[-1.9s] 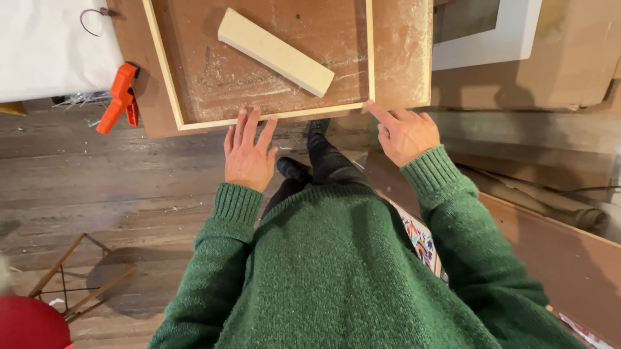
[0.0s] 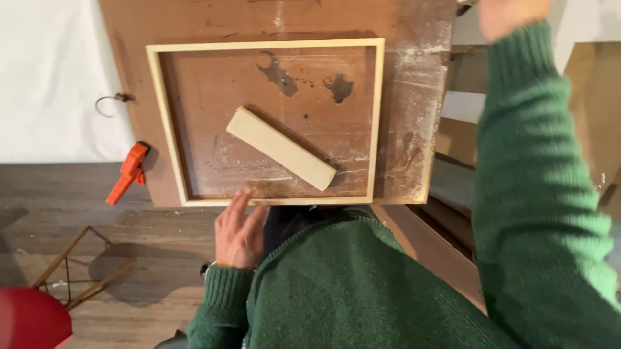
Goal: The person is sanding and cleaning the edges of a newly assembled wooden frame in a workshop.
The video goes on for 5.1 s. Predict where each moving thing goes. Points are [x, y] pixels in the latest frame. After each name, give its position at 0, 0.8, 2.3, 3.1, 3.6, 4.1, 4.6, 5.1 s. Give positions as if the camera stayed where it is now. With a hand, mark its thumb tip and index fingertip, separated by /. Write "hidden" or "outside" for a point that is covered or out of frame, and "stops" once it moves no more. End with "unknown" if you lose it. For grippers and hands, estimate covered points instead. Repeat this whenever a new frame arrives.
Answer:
light wooden frame: [271, 123] [279, 131] [290, 127] [287, 124] stops
left hand: [256, 221]/[264, 202] [237, 55]/[242, 51] [254, 213]/[255, 192] [252, 210]/[255, 196] [251, 209]/[254, 196] [251, 209]/[254, 196] [253, 209]/[255, 195] [248, 204]/[258, 193]
right hand: outside [399, 259]/[426, 245] [414, 191]/[416, 167] [393, 191]/[419, 157] [404, 193]/[414, 164] [407, 188]/[412, 156] [404, 194]/[401, 170] [464, 70]/[470, 81]

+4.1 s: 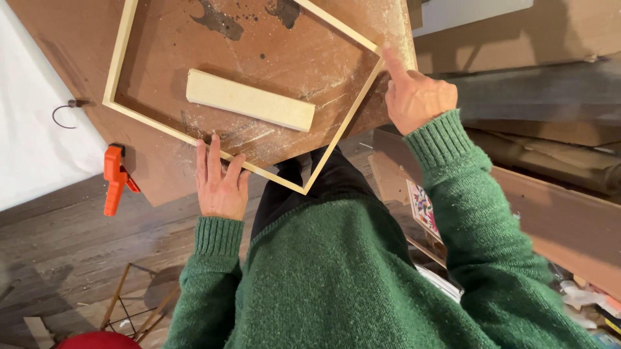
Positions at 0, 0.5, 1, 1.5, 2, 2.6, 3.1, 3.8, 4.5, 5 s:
light wooden frame: [244, 72] [244, 70] [243, 65] [245, 66] [253, 65] [246, 79] [248, 92] [250, 91] [244, 76] [250, 58]
left hand: [245, 173]/[242, 158] [246, 172]/[242, 157] [239, 168]/[244, 153] [245, 165]/[248, 149] [258, 165]/[261, 153] [283, 159]/[285, 149] [275, 174]/[278, 149] stops
right hand: [393, 85]/[385, 45] [391, 92]/[379, 67] outside unknown

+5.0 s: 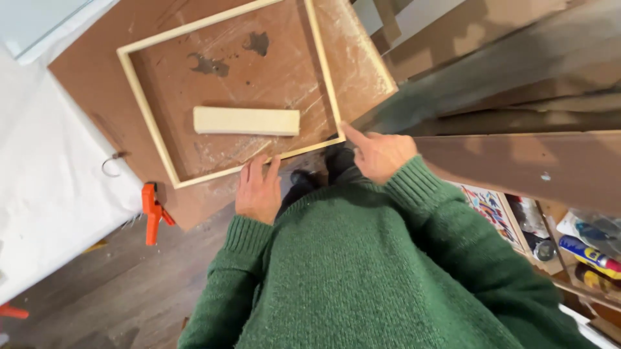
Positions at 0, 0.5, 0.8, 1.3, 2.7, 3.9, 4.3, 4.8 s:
roll of bubble wrap: hidden hidden outside outside outside outside [556, 342] [549, 335]
left hand: [278, 182]/[276, 158] [283, 176]/[283, 153] [304, 194]/[320, 170] [350, 253]/[378, 239] [430, 322]/[462, 316] outside outside outside
right hand: [358, 152]/[347, 126] [393, 193]/[400, 175] [371, 279]/[381, 276] [387, 321]/[385, 311] outside outside outside outside

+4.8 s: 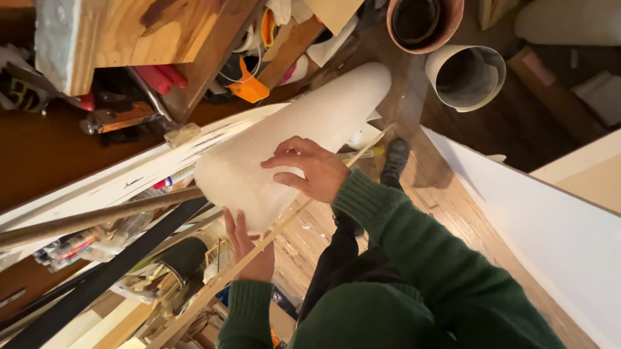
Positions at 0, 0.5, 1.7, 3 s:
left hand: [269, 233]/[239, 211] [272, 230]/[242, 205] [283, 216]/[257, 184] [296, 229]/[268, 203]
right hand: [278, 180]/[265, 165] [280, 180]/[266, 161] [393, 156]/[384, 142] [383, 73]/[370, 82]

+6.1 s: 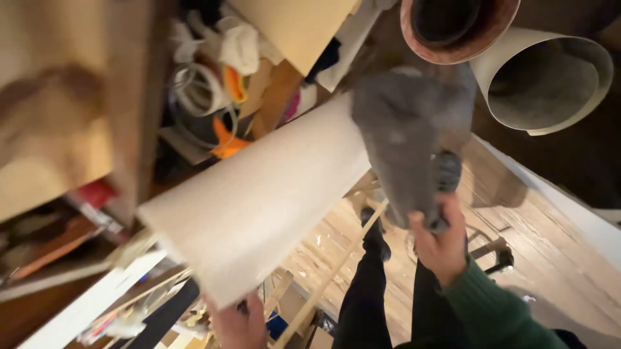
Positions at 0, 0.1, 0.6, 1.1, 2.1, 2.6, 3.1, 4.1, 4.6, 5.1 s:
gray cloth: [408, 141] [425, 185] [419, 267] [309, 337] outside outside outside outside outside outside
roll of bubble wrap: [272, 199] [279, 184] [276, 182] [329, 193] [329, 193] [329, 193] [329, 193] hidden hidden hidden
left hand: [253, 290]/[237, 269] [253, 293]/[217, 272] [234, 288]/[183, 283] outside/[300, 348] outside outside outside outside outside outside
right hand: [414, 212]/[422, 204] [426, 240]/[430, 232] [389, 297]/[397, 284] outside/[306, 343] outside outside outside outside outside outside

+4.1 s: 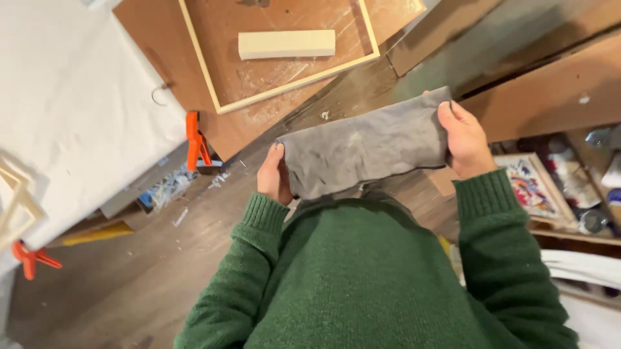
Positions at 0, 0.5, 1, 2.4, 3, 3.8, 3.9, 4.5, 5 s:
gray cloth: [364, 147] [340, 149] [358, 159] [238, 157] [250, 119] [346, 141] [376, 149] [375, 193] [343, 233]
clear spray bottle: outside outside outside outside outside outside outside outside [451, 242]
left hand: [280, 146]/[290, 138] [322, 157]/[328, 146] [336, 176]/[321, 154] [222, 150]/[203, 124] [216, 149]/[224, 148] [327, 105]/[348, 119] [356, 116]/[376, 125] [372, 187]/[369, 171] [342, 237]/[335, 216]
right hand: [442, 104]/[427, 99] [364, 171]/[358, 158] [383, 130]/[371, 110] [252, 178]/[239, 147] [271, 159]/[251, 111] [507, 168]/[507, 168] [579, 164]/[567, 169] outside [443, 236]/[431, 226]

